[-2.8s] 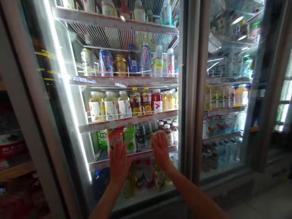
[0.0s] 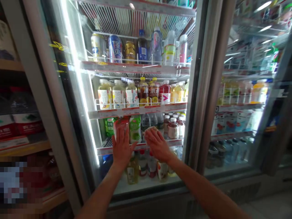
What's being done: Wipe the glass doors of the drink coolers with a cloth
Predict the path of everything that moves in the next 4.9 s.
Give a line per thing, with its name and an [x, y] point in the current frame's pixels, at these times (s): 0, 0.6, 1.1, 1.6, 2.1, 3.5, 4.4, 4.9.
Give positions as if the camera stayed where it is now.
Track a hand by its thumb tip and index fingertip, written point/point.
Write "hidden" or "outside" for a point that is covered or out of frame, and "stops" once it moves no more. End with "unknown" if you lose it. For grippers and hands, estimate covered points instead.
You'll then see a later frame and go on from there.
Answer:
small whitish cloth: [151, 131] [167, 116] [159, 105] [135, 115] [113, 139] [81, 115] [126, 123] [169, 97]
left hand: [136, 140]/[128, 128] [135, 140]/[128, 128] [135, 140]/[128, 129] [118, 140]/[109, 127] [110, 143]/[98, 130] [71, 154]/[63, 140] [105, 123]/[104, 110] [135, 114]/[127, 100]
right hand: [153, 142]/[146, 134] [163, 123]/[160, 114] [153, 119]/[151, 108] [134, 129]/[127, 120] [118, 144]/[108, 139] [82, 134]/[71, 129] [132, 125]/[122, 122] [161, 111]/[158, 102]

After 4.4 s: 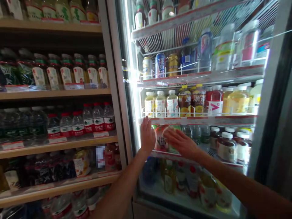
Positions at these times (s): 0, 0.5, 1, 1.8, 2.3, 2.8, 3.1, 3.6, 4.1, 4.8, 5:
small whitish cloth: [170, 132] [226, 109] [222, 114] [217, 103] [210, 107] [186, 117] [145, 108] [140, 103] [137, 100] [172, 86] [146, 80]
left hand: [152, 130]/[151, 119] [178, 125]/[171, 111] [177, 124]/[171, 110] [183, 119]/[184, 107] [206, 114]/[211, 102] [189, 119]/[193, 109] [149, 111]/[142, 103] [145, 106]/[137, 97] [144, 103]/[137, 94] [173, 91]/[173, 79] [152, 83]/[147, 74]
right hand: [176, 135]/[166, 131] [212, 125]/[208, 115] [220, 123]/[216, 112] [212, 115]/[216, 101] [235, 119]/[249, 101] [234, 109]/[243, 94] [234, 109]/[243, 94] [235, 110]/[242, 94] [236, 110]/[243, 95] unknown

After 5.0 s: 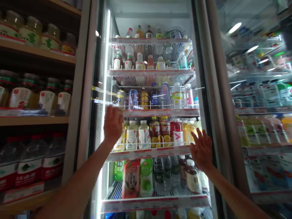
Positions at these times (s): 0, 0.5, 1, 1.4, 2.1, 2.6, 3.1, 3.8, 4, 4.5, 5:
small whitish cloth: [118, 114] [129, 113] [146, 123] [145, 150] [114, 150] [119, 147] [138, 135] [125, 122] [160, 122] [154, 107] [157, 108]
left hand: [124, 117]/[120, 108] [132, 117]/[129, 107] [148, 130]/[151, 121] [149, 155]/[154, 146] [121, 154]/[119, 145] [127, 153]/[125, 143] [143, 144]/[143, 134] [131, 123]/[126, 114] [158, 129]/[162, 119] [155, 112]/[155, 103] [159, 114]/[159, 105]

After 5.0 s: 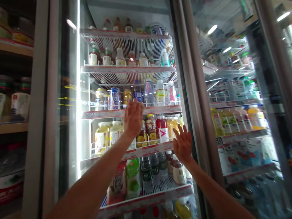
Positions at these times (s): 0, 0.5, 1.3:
small whitish cloth: [137, 107] [143, 103] hidden
left hand: [140, 113]/[139, 104] [147, 109]/[146, 100] [170, 118]/[174, 111]
right hand: [175, 138]/[173, 128] [175, 139]/[174, 127] [211, 144]/[213, 130]

